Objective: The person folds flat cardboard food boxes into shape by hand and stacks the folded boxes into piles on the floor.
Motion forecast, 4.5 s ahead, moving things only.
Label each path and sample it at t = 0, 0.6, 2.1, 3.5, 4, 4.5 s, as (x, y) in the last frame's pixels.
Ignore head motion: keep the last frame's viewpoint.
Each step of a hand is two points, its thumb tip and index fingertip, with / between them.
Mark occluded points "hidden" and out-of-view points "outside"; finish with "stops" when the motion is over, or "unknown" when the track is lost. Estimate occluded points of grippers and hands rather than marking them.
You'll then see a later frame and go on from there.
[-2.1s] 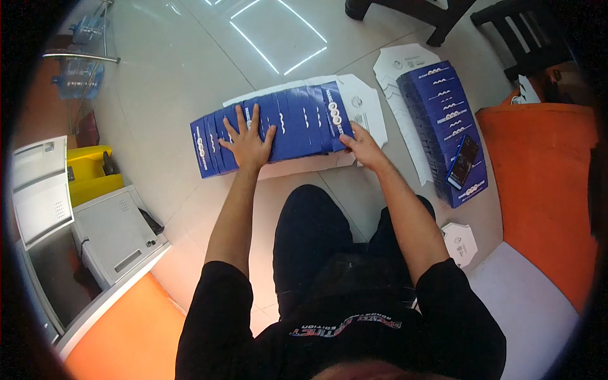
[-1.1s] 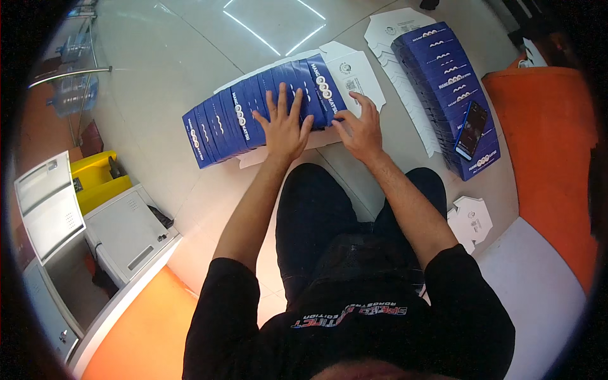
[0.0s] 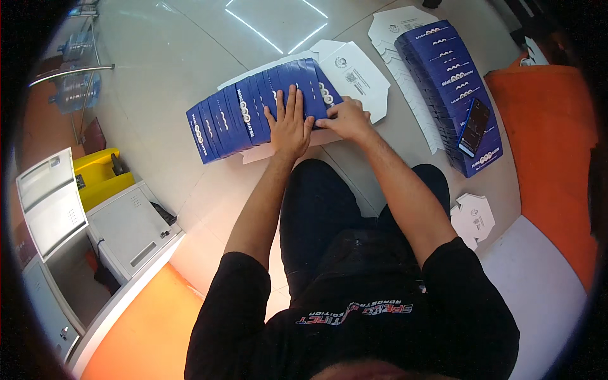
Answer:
stack of nested blue food boxes: (258, 110) (260, 111) (280, 112) (276, 109) stops
single folded blue food box: (340, 87) (338, 87) (366, 69) stops
left hand: (312, 113)/(298, 88) (317, 118)/(311, 92) (298, 83)/(281, 58) unknown
right hand: (318, 122)/(329, 115) (326, 119)/(332, 113) (329, 95)/(328, 90) (325, 95)/(324, 91) (327, 94)/(324, 88) (330, 87)/(324, 82)

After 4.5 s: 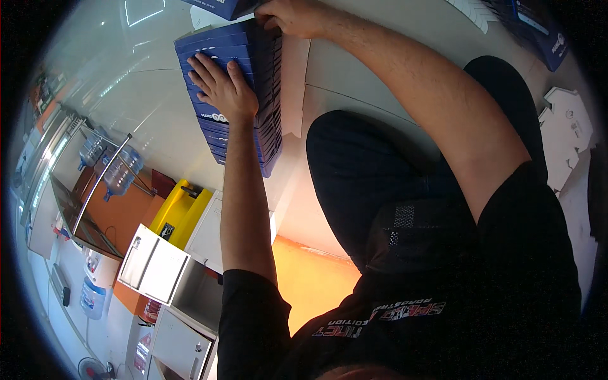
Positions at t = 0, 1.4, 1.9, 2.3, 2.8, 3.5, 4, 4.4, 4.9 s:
stack of nested blue food boxes: (236, 93) (236, 94) (236, 94) (236, 93) (232, 105) (241, 99) (225, 111) stops
single folded blue food box: (220, 7) (220, 7) (220, 7) (220, 7) outside (233, 22) (228, 9) (239, 23) (269, 34)
right hand: (277, 21)/(266, 22) (277, 30)/(271, 22) (277, 33)/(271, 29) (304, 52)/(294, 50) outside (266, 36)/(258, 20) (294, 44)/(273, 37) (306, 53)/(281, 40) (244, 1)/(218, 3)

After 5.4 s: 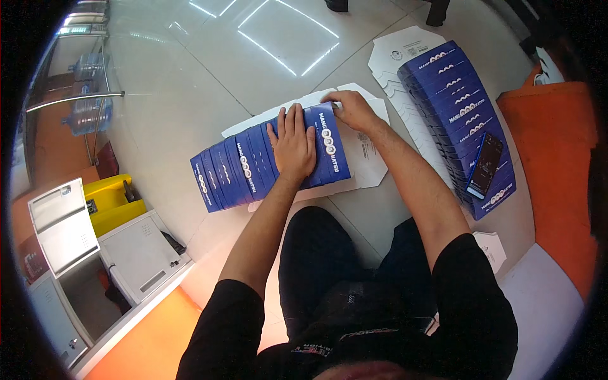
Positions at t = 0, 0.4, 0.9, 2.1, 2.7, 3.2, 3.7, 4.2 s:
single folded blue food box: (340, 141) (339, 142) (338, 141) (326, 138) (331, 139) (332, 137) stops
right hand: (330, 106)/(321, 101) (333, 104)/(327, 102) (324, 107)/(322, 107) (335, 180)/(327, 175) (331, 184)/(328, 175) (329, 183)/(332, 176) (322, 183)/(324, 174) (322, 178)/(322, 169)

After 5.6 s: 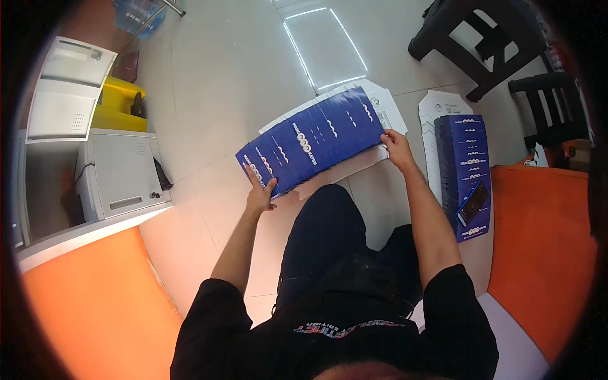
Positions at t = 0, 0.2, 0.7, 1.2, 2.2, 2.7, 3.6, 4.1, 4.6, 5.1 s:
stack of nested blue food boxes: (312, 141) (314, 142) (313, 142) (313, 142) (312, 134) (319, 127) (336, 133) (328, 129) (342, 140) (342, 140)
flat white cardboard box blank: (440, 289) (440, 289) (440, 289) (440, 289) (440, 289) (440, 289) (440, 289) (440, 289) (440, 289) (418, 285)
left hand: (275, 177)/(244, 166) (263, 166)/(233, 149) (264, 168)/(238, 150) (283, 199)/(252, 187) (269, 178)/(255, 175) (268, 177)/(265, 174) (265, 146)/(271, 145) (258, 145)/(264, 145) (369, 226)/(380, 214) outside
right hand: (380, 134)/(380, 130) (383, 135)/(382, 133) (384, 133)/(384, 130) (406, 167)/(412, 157) (427, 244)/(435, 234) (425, 244)/(432, 234) (422, 243)/(430, 233) (421, 245)/(428, 235) (430, 278)/(437, 278) (405, 305)/(410, 316)

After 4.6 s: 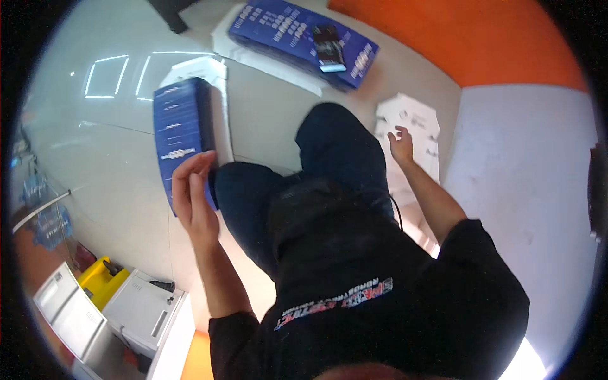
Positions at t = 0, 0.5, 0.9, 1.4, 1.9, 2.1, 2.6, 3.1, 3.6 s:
flat white cardboard box blank: (410, 152) (404, 145) (421, 121) (461, 119) (400, 156) (399, 157) (416, 135) (448, 118) (416, 142)
flat white cardboard box blank: hidden (406, 158) (406, 158) (406, 158) (406, 158) (406, 154) (434, 136) (459, 124) (421, 147)
left hand: (192, 181)/(196, 164) (467, 311)/(485, 292) (351, 230)/(367, 198) (342, 175)/(337, 135) (275, 198)/(263, 170) (261, 205)/(248, 181) (251, 195)/(238, 172) (218, 188)/(204, 176) (197, 205)/(182, 188)
right hand: (387, 132)/(395, 125) (407, 170)/(425, 173) (450, 138)/(452, 136) (497, 148)/(498, 143) (422, 171)/(430, 166) (415, 169)/(427, 165) (437, 152)/(445, 144) (466, 131)/(471, 121) (439, 157)/(448, 153)

